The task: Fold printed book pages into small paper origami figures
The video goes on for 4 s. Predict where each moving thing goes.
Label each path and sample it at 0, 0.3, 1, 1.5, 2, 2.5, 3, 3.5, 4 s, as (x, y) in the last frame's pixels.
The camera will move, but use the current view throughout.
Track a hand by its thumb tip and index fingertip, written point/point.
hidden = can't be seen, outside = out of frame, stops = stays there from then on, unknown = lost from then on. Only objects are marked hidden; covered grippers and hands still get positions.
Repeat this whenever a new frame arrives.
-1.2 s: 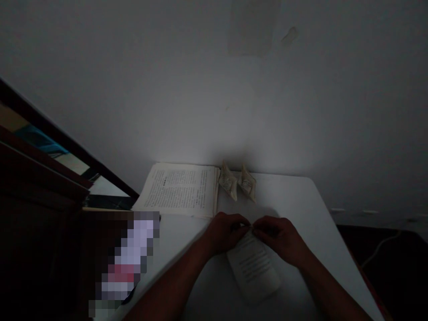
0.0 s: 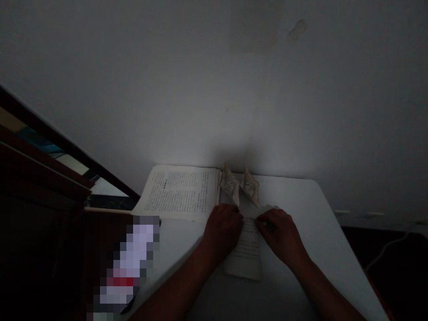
folded printed book page: (244, 249) (253, 252) (250, 253) (249, 253) (248, 249) (246, 249) (247, 249) (246, 249) (250, 250)
left hand: (243, 223)/(243, 221) (253, 234)/(255, 231) (249, 225)/(252, 223) (243, 224)/(244, 227) (243, 221)/(245, 223) (242, 222)/(245, 220) (243, 222)/(245, 222) (242, 222)/(245, 222) (246, 226)/(248, 222)
right hand: (257, 222)/(257, 223) (257, 221)/(256, 223) (260, 223)/(258, 223) (262, 224)/(261, 225) (259, 223)/(257, 222) (260, 230)/(256, 226) (259, 236)/(255, 223) (262, 262)/(256, 222) (262, 235)/(260, 218)

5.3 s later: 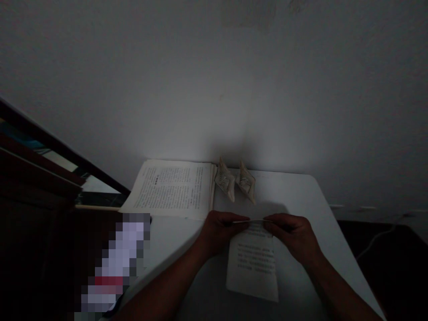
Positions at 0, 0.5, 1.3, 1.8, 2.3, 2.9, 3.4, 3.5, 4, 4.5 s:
folded printed book page: (253, 259) (253, 250) (250, 227) (247, 217) (244, 219) (259, 238) (259, 224) (259, 224) (255, 238) (253, 221)
left hand: (247, 224)/(248, 219) (247, 226)/(248, 227) (243, 218)/(239, 228) (238, 212)/(229, 225) (228, 206)/(225, 222) (238, 225)/(238, 200) (233, 214)/(227, 224) (232, 215)/(226, 222) (234, 227)/(232, 226) (237, 227)/(230, 228)
right hand: (263, 225)/(262, 222) (264, 225)/(266, 232) (264, 225)/(265, 226) (262, 230)/(260, 220) (264, 230)/(258, 221) (274, 219)/(265, 216) (292, 213)/(271, 203) (280, 220)/(272, 201) (279, 245)/(293, 220) (253, 271)/(239, 254)

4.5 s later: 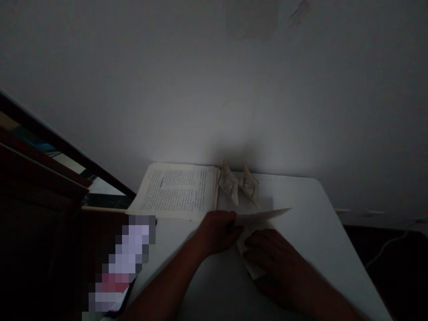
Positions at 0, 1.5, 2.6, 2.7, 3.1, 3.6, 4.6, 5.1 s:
left hand: (241, 230)/(234, 231) (235, 231)/(239, 226) (264, 269)/(266, 237) (264, 271)/(267, 237) (265, 271)/(264, 237) (268, 274)/(265, 237) (266, 271)/(264, 236) (265, 266)/(261, 233)
right hand: (257, 275)/(244, 258) (266, 237)/(276, 250) (271, 228)/(270, 231) (272, 227)/(271, 231) (271, 225)/(272, 231) stops

